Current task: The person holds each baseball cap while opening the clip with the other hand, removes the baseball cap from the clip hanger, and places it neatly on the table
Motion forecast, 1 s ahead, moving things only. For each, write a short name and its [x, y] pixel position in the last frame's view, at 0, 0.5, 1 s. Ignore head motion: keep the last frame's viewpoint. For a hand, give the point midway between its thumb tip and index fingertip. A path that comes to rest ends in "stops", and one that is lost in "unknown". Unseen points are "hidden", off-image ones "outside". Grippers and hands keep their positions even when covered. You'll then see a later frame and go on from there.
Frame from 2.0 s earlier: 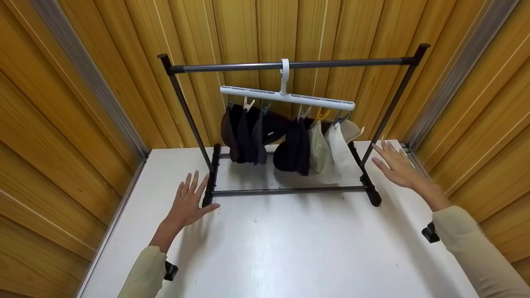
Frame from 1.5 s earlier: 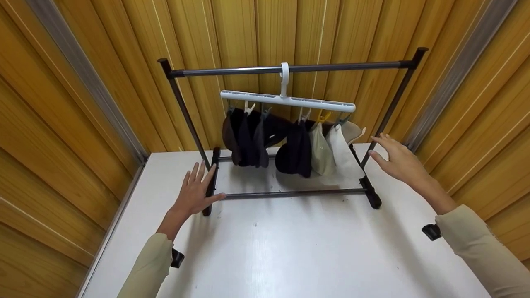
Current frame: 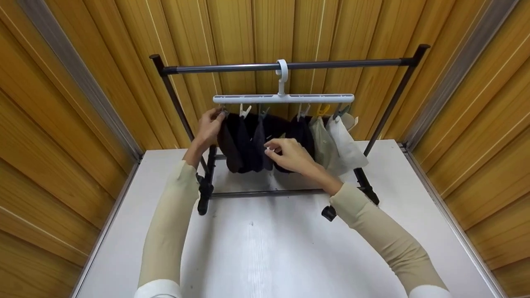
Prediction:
brown Colorado baseball cap: [229, 146] [229, 146] [236, 161]
left hand: [229, 111] [225, 121] [231, 124]
right hand: [269, 151] [256, 145] [241, 150]

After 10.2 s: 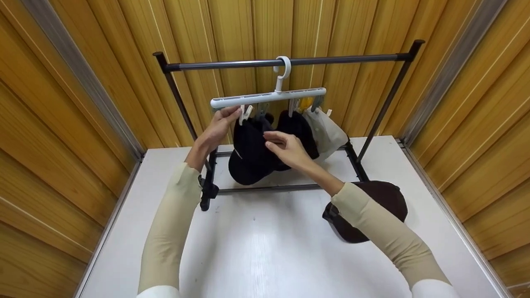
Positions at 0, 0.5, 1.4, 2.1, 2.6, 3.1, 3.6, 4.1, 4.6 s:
navy baseball cap with R logo: [250, 151] [250, 152] [252, 154] [256, 175] [262, 193] [273, 203] [296, 201] [314, 196] [333, 200]
left hand: [247, 109] [253, 110] [253, 108] [251, 110] [248, 106] [241, 115] [230, 136] [213, 159] [203, 174]
right hand: [269, 142] [257, 136] [253, 137] [249, 157] [258, 170] [271, 174] [296, 171] [321, 172] [343, 177]

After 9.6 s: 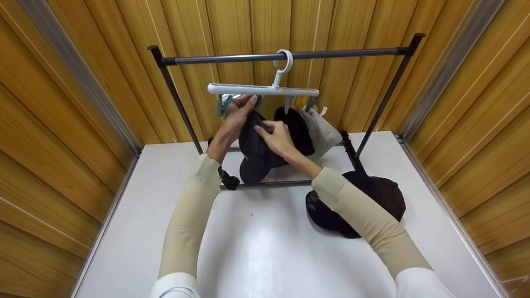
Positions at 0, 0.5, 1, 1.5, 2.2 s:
gray Colorado baseball cap: [260, 149] [265, 168] [270, 176] [281, 182] [303, 190]
left hand: [263, 97] [262, 99] [249, 105] [222, 124] [206, 151]
right hand: [259, 129] [259, 143] [265, 153] [279, 158] [300, 165]

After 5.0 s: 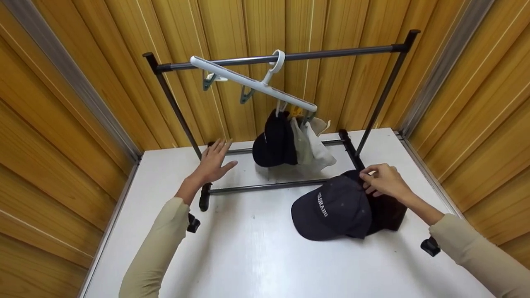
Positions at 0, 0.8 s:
left hand: [239, 153] [278, 108]
right hand: [364, 178] [316, 142]

